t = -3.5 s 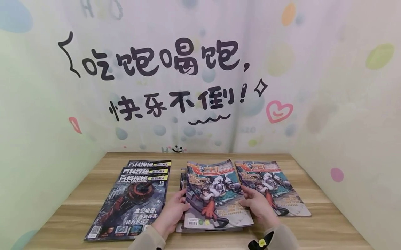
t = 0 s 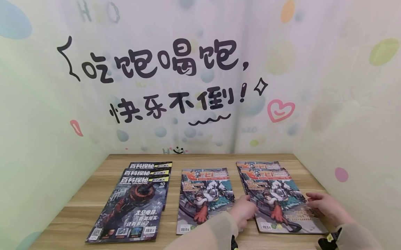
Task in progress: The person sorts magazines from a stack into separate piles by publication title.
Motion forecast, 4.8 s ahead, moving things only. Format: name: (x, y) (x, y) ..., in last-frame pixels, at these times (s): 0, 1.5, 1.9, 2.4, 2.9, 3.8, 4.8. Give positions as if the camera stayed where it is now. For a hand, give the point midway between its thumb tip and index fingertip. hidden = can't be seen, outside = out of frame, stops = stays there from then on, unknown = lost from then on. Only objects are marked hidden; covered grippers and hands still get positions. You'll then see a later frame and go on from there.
left hand: (254, 203) (209, 191) (198, 192) (187, 195) (185, 197) stops

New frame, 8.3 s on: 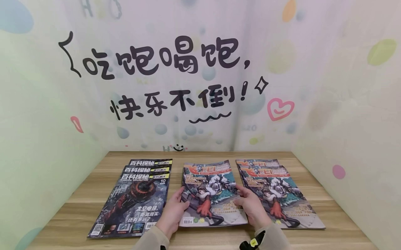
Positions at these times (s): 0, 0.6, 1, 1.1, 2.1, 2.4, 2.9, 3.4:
comic magazine with orange title: (211, 192) (221, 191) (235, 192) (238, 193) (268, 198) (276, 199) (283, 200) hidden
left hand: (185, 194) (195, 193) (210, 193) (212, 193) (241, 198) (247, 199) (256, 199) unknown
right hand: (235, 192) (244, 191) (258, 192) (260, 193) (287, 195) (293, 199) (302, 200) unknown

